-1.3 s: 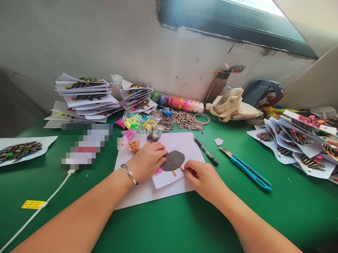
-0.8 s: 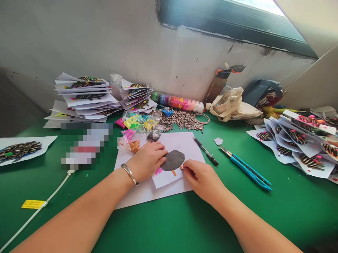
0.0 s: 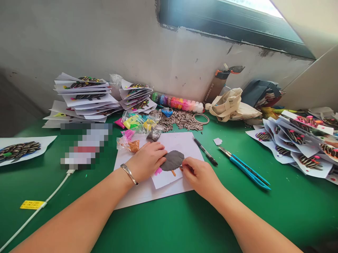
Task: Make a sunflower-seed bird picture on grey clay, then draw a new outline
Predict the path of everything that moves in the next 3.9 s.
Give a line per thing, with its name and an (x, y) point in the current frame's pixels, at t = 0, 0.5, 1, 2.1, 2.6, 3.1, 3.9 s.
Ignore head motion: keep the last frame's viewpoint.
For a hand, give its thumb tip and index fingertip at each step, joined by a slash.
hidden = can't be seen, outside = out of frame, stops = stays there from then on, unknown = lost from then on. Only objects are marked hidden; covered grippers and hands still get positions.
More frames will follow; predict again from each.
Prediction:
right hand: (184, 167)/(183, 170) (185, 167)/(183, 171) (187, 169)/(187, 175) stops

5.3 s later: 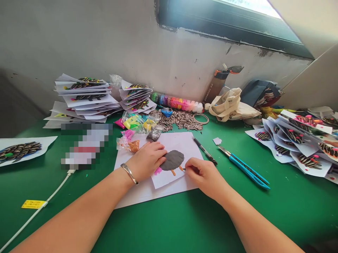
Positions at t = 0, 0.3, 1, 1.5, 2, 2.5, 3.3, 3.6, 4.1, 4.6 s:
sunflower seed: (184, 169) (183, 168) (184, 168) (184, 168) (181, 167) (181, 168) (178, 169) (175, 170) stops
right hand: (189, 170)/(188, 174) (189, 170)/(187, 175) (188, 172)/(186, 175) (187, 171)/(187, 174) (187, 171)/(186, 175) (185, 170)/(184, 174) (184, 171)/(180, 174) (181, 172)/(178, 178) (180, 172)/(178, 178) (179, 171)/(176, 175)

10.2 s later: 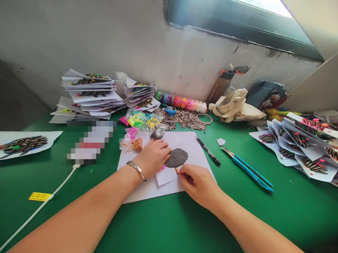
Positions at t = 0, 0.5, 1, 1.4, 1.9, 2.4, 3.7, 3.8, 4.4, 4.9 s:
sunflower seed: (178, 174) (180, 173) (179, 174) (180, 172) hidden hidden hidden hidden (188, 164) (186, 164)
right hand: (185, 176)/(184, 181) (187, 176)/(186, 181) (186, 176)/(185, 181) (186, 174)/(183, 178) (190, 177)/(177, 172) (189, 178)/(175, 174) (201, 157)/(196, 154) (202, 154)/(197, 153) (193, 166)/(187, 168) (191, 167)/(186, 169)

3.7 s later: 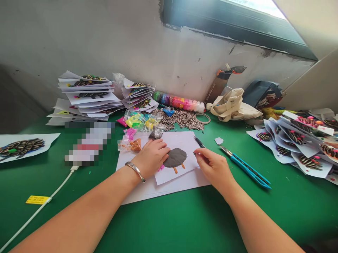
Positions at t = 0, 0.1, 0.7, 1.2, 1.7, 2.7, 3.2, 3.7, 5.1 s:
sunflower seed: hidden hidden (186, 164) (184, 164) (195, 157) hidden hidden (195, 158) (195, 158)
right hand: (199, 156)/(194, 154) (200, 154)/(195, 152) (191, 166)/(186, 168) (189, 167)/(185, 169) (192, 160)/(190, 160) (188, 162)/(185, 166) (187, 173)/(178, 170) (189, 175)/(180, 170) (186, 176)/(180, 169)

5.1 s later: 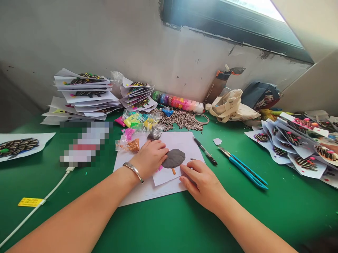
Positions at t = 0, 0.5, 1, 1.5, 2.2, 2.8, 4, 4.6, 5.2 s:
right hand: (185, 177)/(179, 170) (185, 177)/(179, 170) (175, 187)/(173, 172) (174, 187)/(173, 171) (175, 188)/(172, 171) (176, 188)/(173, 174) (193, 170)/(186, 164) (183, 176)/(174, 174) (181, 177)/(172, 174)

